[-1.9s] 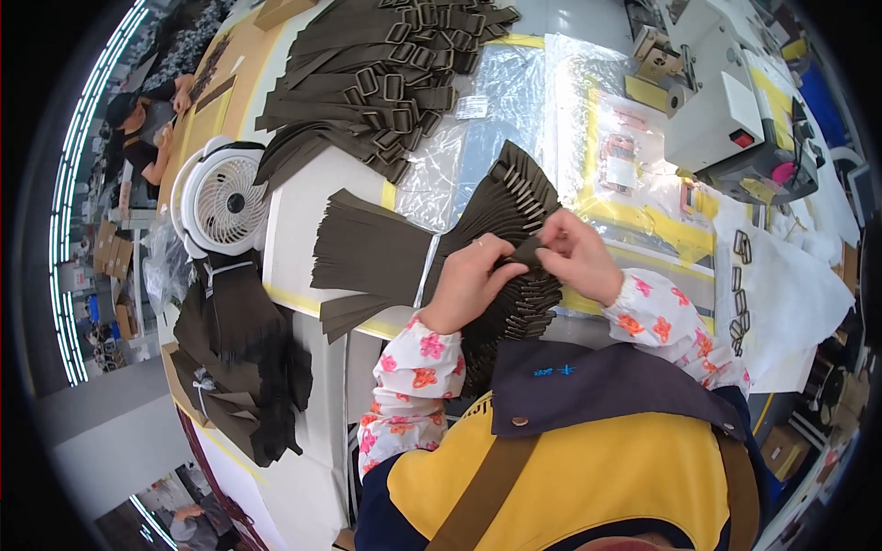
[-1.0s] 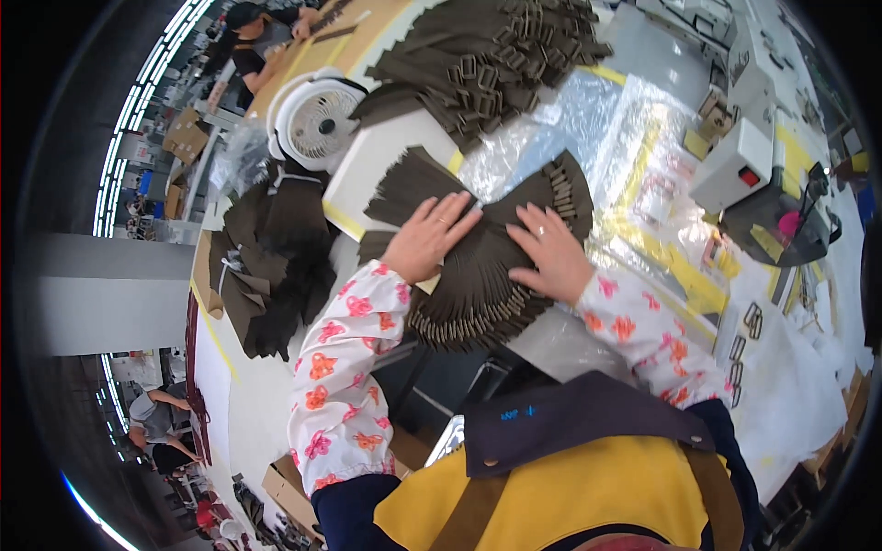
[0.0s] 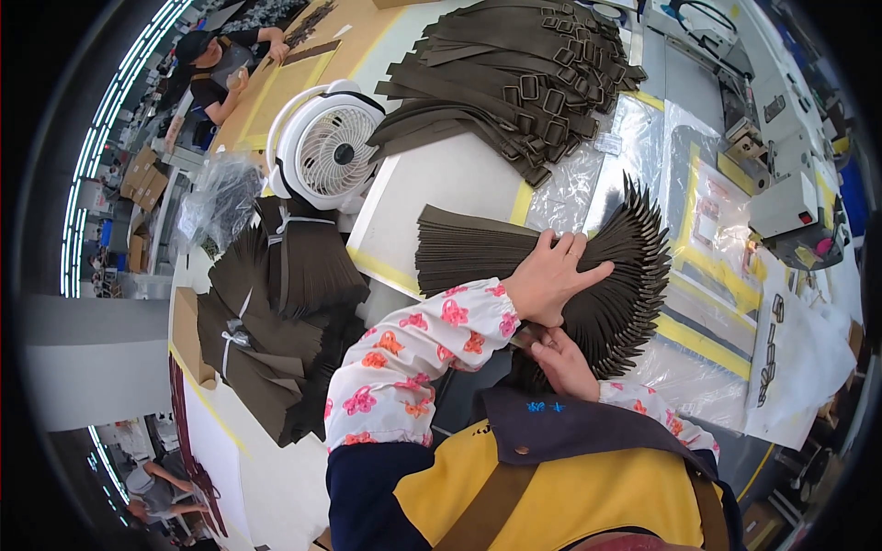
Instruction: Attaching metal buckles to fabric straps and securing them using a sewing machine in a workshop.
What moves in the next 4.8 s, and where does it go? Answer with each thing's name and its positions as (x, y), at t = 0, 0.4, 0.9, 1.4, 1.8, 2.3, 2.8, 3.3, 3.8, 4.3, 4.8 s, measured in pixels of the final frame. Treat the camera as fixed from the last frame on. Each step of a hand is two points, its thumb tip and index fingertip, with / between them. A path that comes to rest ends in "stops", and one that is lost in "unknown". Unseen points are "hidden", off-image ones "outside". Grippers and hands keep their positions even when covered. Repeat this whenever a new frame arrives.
tied bundle of olive straps with buckles: (551, 269) (501, 217) (464, 207) stops
tied bundle of olive straps: (240, 337) (240, 337) (240, 337) (247, 329) (209, 357) (581, 384) (695, 366) (715, 355) (719, 348) stops
metal slider buckle: (778, 307) (778, 307) (778, 307) (778, 307) (778, 307) (778, 307) (778, 307) (778, 307) (778, 307) (781, 304) (759, 333)
left hand: (554, 314)/(608, 268) (517, 232)/(492, 154) (408, 267)/(388, 246) (259, 316)/(220, 338) (217, 359)/(212, 353) (525, 481)/(543, 359) (690, 296)/(682, 279) (646, 376)/(682, 318) (624, 357)/(665, 307) (587, 355)/(629, 304) (694, 330)/(707, 317)
right hand: (531, 351)/(528, 317) (508, 287)/(521, 237) (550, 298)/(539, 279) (554, 297)/(543, 287) (544, 299)/(536, 288) (633, 371)/(661, 295) (732, 391)/(729, 373) (736, 346)/(752, 328) (772, 302)/(777, 300) (775, 299)/(777, 293) (755, 334)/(757, 324)

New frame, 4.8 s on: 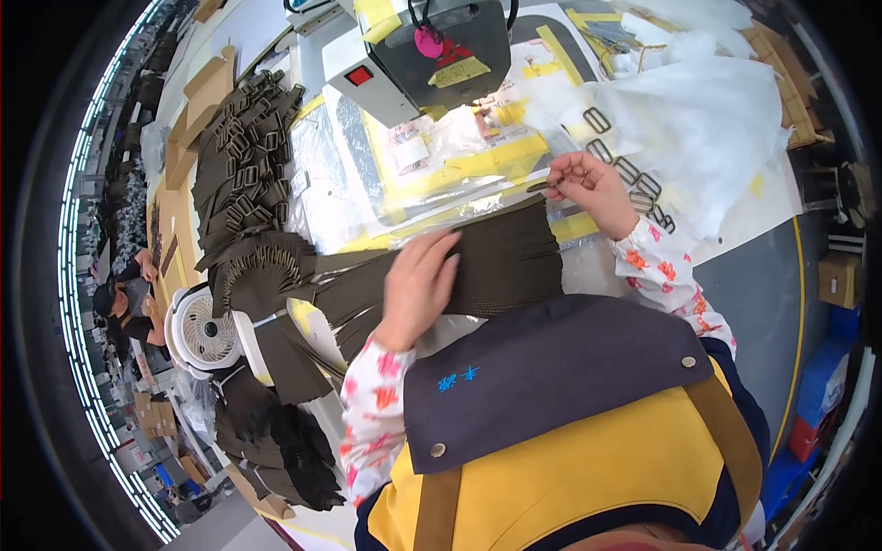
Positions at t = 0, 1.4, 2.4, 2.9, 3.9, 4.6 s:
metal slider buckle: (540, 186) (487, 180) (464, 208) (463, 215) (468, 170) (468, 170)
metal slider buckle: (597, 120) (597, 120) (597, 120) (597, 120) (591, 109) (479, 189)
left hand: (453, 260)/(455, 237) (483, 189)/(482, 193) (467, 207)/(464, 198) (440, 222)/(433, 221) (520, 216)/(516, 209) (474, 189)/(475, 182)
right hand: (559, 182)/(553, 169) (496, 188)/(496, 185) (473, 195)/(468, 189) (462, 208)/(466, 210) (584, 119)/(595, 112) (491, 194)/(483, 191)

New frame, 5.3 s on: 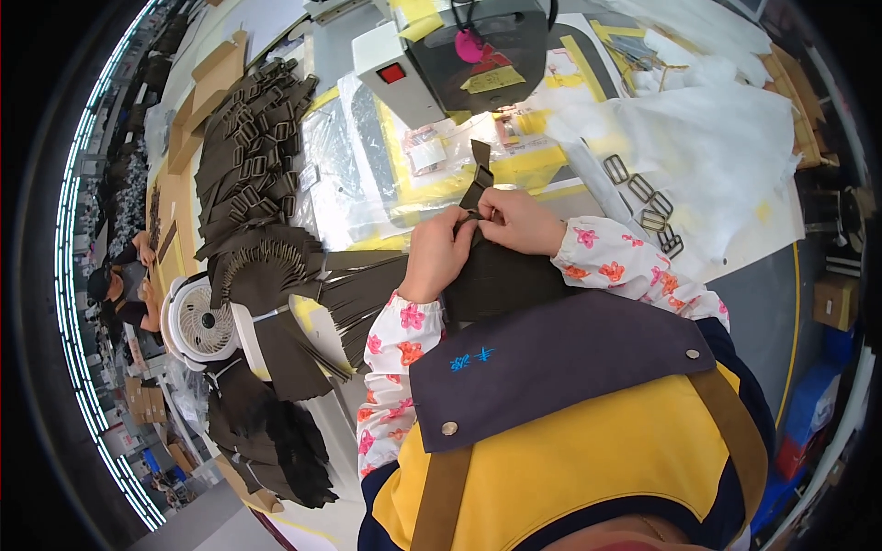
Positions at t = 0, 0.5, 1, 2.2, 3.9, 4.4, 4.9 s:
metal slider buckle: (484, 176) (445, 170) (466, 168) (466, 168) hidden hidden hidden
metal slider buckle: (474, 216) (439, 172) (458, 164) (458, 164) hidden hidden hidden
metal slider buckle: (616, 169) (611, 165) (607, 160) (499, 219) hidden hidden hidden
metal slider buckle: (641, 187) (641, 187) (641, 187) (641, 187) (600, 189) (499, 216) (477, 208)
left hand: (468, 225)/(463, 221) (448, 180)/(437, 173) (533, 229)/(528, 228) (496, 221)/(493, 209) (516, 222)/(513, 217) (489, 209)/(492, 203) (478, 228)/(475, 221)
right hand: (481, 219)/(489, 218) (595, 155)/(603, 147) (611, 165)/(616, 160) (497, 207)/(494, 205) (609, 184)/(606, 186) (508, 213)/(508, 212) (483, 210)/(487, 206)

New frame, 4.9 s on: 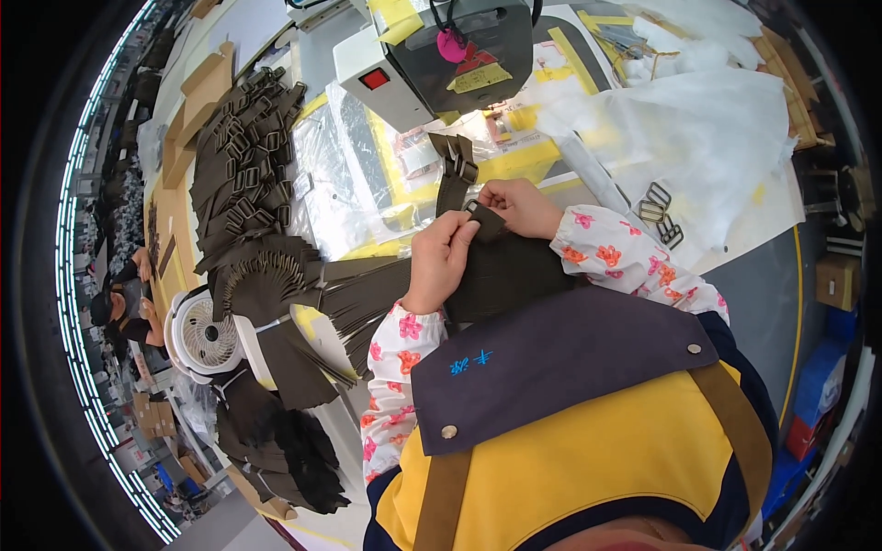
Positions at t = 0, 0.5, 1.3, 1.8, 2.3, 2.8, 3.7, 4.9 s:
metal slider buckle: (650, 211) (650, 211) (648, 211) (589, 191) (561, 192) (525, 184) (498, 207) (461, 170)
left hand: (474, 228)/(470, 221) (460, 228)/(454, 222) (432, 186)/(419, 186) (519, 223)/(511, 221) (511, 221)/(510, 217) (479, 208)/(481, 202) (474, 198)/(476, 186) (452, 206)/(424, 173)
right hand: (479, 209)/(483, 204) (473, 231)/(482, 219) (650, 212)/(654, 202) (594, 192)/(591, 186) (563, 185)/(551, 182) (524, 176)/(516, 181) (499, 200)/(496, 197) (543, 168)/(540, 150)

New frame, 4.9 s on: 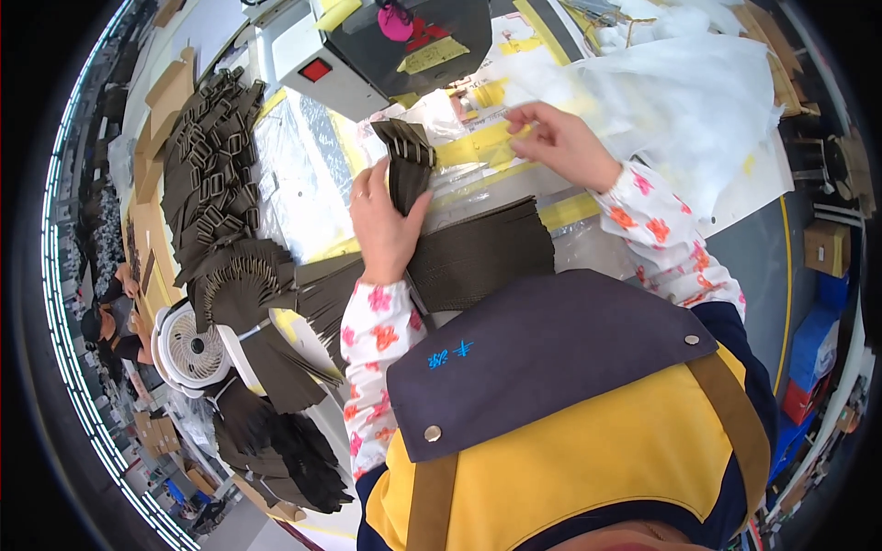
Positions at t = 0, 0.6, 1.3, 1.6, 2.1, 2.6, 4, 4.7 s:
tied bundle of olive straps: (425, 275) (376, 267) (376, 239) stops
metal slider buckle: (659, 212) (659, 212) (659, 212) (660, 204) (655, 216) (552, 216) (449, 271) hidden
left hand: (420, 191)/(388, 160) (347, 205)/(337, 202) (381, 270)/(350, 220) (481, 278)/(481, 260) (484, 248)/(493, 234) (482, 233)/(483, 224) (444, 278)/(436, 277) (484, 262)/(483, 245)
right hand: (515, 145)/(511, 126) (491, 216)/(482, 180) (661, 184)/(667, 177) (645, 206)/(656, 189) (654, 218)/(653, 206) (556, 209)/(552, 206) (461, 278)/(467, 271) (639, 195)/(647, 186)

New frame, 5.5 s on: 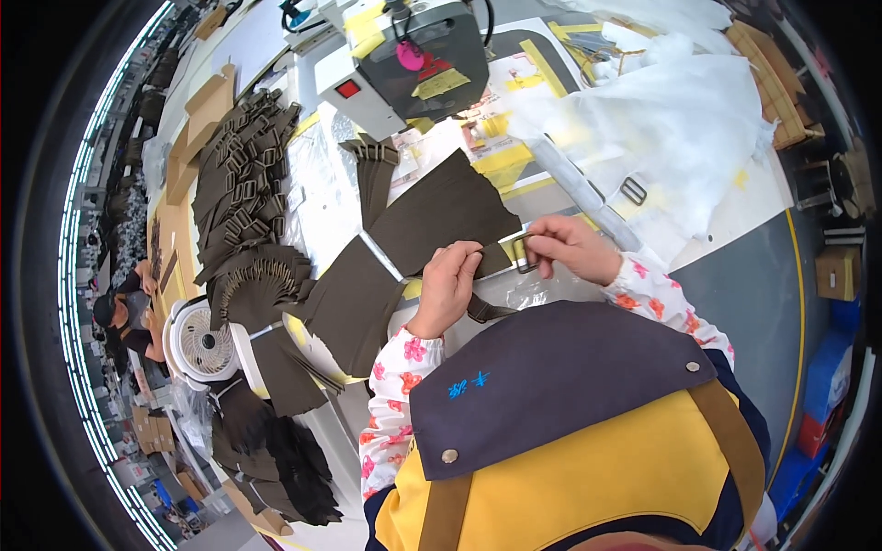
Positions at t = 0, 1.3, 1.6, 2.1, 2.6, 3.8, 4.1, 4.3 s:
metal slider buckle: (633, 190) (633, 190) (633, 190) (636, 187) (579, 206) (466, 260) (471, 258) hidden
metal slider buckle: (522, 253) (464, 267) hidden hidden hidden hidden hidden hidden
left hand: (478, 254)/(478, 251) (460, 277)/(452, 262) (501, 293)/(493, 290) (493, 259)/(497, 234) (486, 250)/(486, 245) (454, 265)/(446, 262) (472, 270)/(463, 252) (499, 285)/(488, 276)
right hand: (533, 237)/(529, 243) (476, 275)/(478, 271) (547, 274)/(549, 268) (632, 193)/(639, 177) (588, 216)/(587, 210) (471, 267)/(477, 268) (484, 269)/(486, 265) (529, 272)/(530, 260)

